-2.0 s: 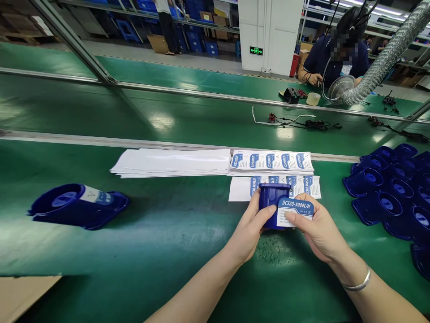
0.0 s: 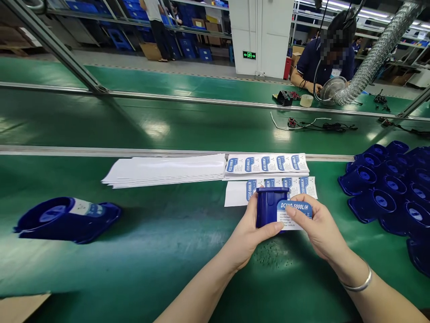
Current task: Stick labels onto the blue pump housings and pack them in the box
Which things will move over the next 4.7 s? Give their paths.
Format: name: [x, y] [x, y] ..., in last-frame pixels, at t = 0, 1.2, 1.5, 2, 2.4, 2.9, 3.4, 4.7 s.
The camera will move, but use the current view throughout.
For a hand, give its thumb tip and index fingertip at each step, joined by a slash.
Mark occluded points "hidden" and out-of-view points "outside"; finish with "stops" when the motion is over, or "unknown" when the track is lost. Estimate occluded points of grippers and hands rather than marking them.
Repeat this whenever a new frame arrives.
blue and white label: [294, 214] [296, 220] [292, 214] [289, 215] [285, 212] [285, 214] stops
left hand: [284, 220]/[267, 182] [286, 227]/[275, 189] [281, 216]/[272, 189] [267, 200]/[263, 184] [265, 198]/[265, 185] [265, 198]/[268, 187] [266, 200]/[267, 186] [278, 215]/[266, 188]
right hand: [288, 210]/[289, 210] [293, 207]/[294, 215] [308, 210]/[306, 188] [287, 234]/[278, 208] [284, 255]/[271, 224] [293, 232]/[290, 200] [287, 231]/[281, 204] [300, 203]/[309, 221]

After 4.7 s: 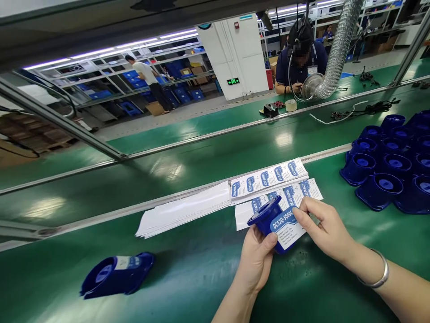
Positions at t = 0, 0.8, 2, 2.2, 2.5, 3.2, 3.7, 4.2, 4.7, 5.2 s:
blue pump housing: [272, 225] [278, 238] [296, 240] [295, 237] [297, 233] [298, 230] [294, 229] [290, 238] stops
blue and white label: [288, 227] [287, 246] [293, 245] [292, 242] [294, 237] [294, 232] [289, 232] [288, 244] stops
left hand: [278, 230]/[267, 203] [274, 249]/[275, 217] [281, 223]/[301, 224] [283, 225]/[299, 227] [290, 230]/[296, 223] [310, 254]/[295, 215] [276, 217]/[289, 214] [282, 221]/[287, 216] [290, 233]/[286, 217] [289, 229]/[285, 219]
right hand: [295, 212]/[309, 227] [290, 215]/[300, 229] [304, 218]/[285, 211] [300, 213]/[287, 212] [295, 207]/[287, 211] [296, 201]/[289, 207] [296, 207]/[287, 206] [297, 225]/[282, 213] stops

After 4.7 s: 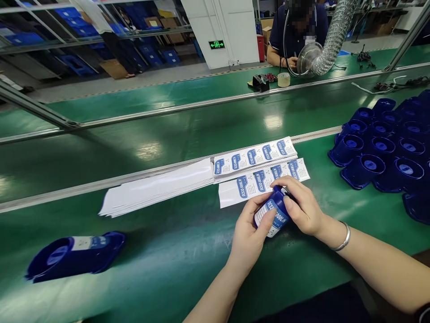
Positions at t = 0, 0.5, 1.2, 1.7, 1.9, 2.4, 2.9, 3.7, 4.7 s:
blue pump housing: [274, 212] [272, 215] [271, 219] [276, 215] [274, 221] [282, 213] [285, 201] [145, 261] [75, 260]
blue and white label: [271, 217] [269, 219] [268, 225] [274, 219] [270, 223] [280, 217] [281, 204] [156, 248] [87, 247]
left hand: [275, 210]/[271, 196] [274, 206]/[270, 198] [278, 210]/[274, 202] [291, 225]/[278, 200] [283, 211]/[279, 202] [290, 234]/[282, 195] [290, 222]/[277, 190] [158, 250]/[132, 234] [248, 201]/[228, 175]
right hand: [282, 200]/[271, 190] [281, 199]/[270, 190] [278, 207]/[268, 197] [275, 196]/[270, 195] [273, 196]/[270, 198] [280, 186]/[276, 192] [287, 172]/[281, 183] [281, 186]/[277, 183] [276, 179]/[273, 167]

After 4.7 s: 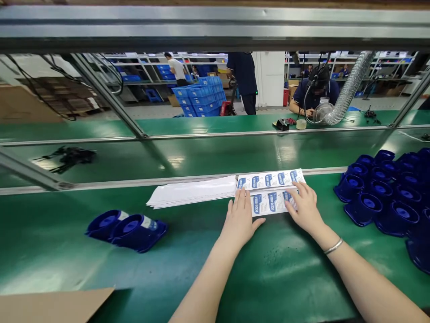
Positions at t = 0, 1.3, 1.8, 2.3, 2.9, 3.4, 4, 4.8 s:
blue pump housing: [363, 208] [360, 199] [332, 197] [252, 206] [267, 216] [265, 212] [270, 214] [270, 214]
blue and white label: [260, 204] [372, 173] [336, 187] [279, 208] [286, 210] [285, 216] stops
right hand: [287, 201]/[285, 191] [351, 193]/[376, 176] [318, 209]/[340, 185] [275, 212]/[285, 200] [285, 207]/[289, 204] [278, 221]/[287, 211] [277, 218]/[285, 213] [278, 217]/[285, 213]

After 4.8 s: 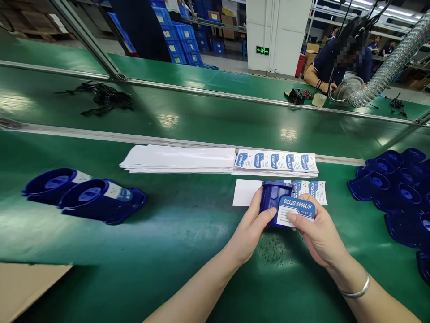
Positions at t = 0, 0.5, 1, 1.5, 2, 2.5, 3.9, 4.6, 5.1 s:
blue and white label: [296, 212] [297, 212] [296, 212] [297, 213] [299, 217] [301, 219] [305, 223] stops
left hand: [275, 204]/[268, 182] [281, 210]/[269, 181] [284, 212]/[266, 180] [284, 212]/[265, 181] [285, 215]/[271, 182] [287, 221]/[275, 182] [288, 224]/[274, 183] [288, 225]/[280, 181] [289, 225]/[280, 182]
right hand: [290, 214]/[297, 207] [289, 213]/[296, 207] [290, 213]/[296, 205] [291, 214]/[297, 207] [296, 209]/[299, 216] [299, 209]/[303, 215] [303, 217]/[304, 224] [303, 210]/[306, 219] [303, 208]/[305, 218]

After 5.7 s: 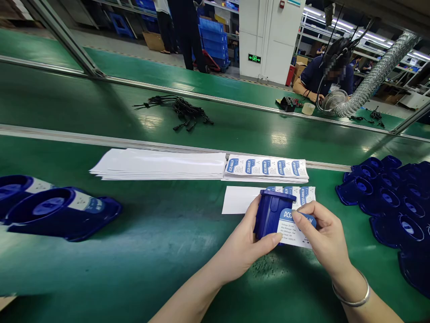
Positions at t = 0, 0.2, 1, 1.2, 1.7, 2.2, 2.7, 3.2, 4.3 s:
blue pump housing: [273, 215] [274, 215] [264, 211] [259, 206] [255, 208] [259, 212] [271, 221] [267, 222] [285, 239]
blue and white label: [296, 228] [296, 228] [285, 218] [280, 214] [270, 215] [277, 222] [279, 228] [271, 234] [280, 242]
left hand: [281, 233]/[273, 190] [282, 232]/[275, 192] [261, 206]/[258, 188] [257, 202]/[253, 185] [257, 204]/[250, 185] [268, 223]/[259, 196] [272, 229]/[262, 199] [261, 228]/[262, 205] [277, 218]/[292, 227]
right hand: [294, 214]/[297, 226] [296, 213]/[298, 225] [283, 251]/[273, 220] [279, 262]/[266, 231] [308, 209]/[302, 207] [293, 216]/[304, 229] [298, 217]/[305, 239] [289, 216]/[290, 233] [301, 213]/[294, 194]

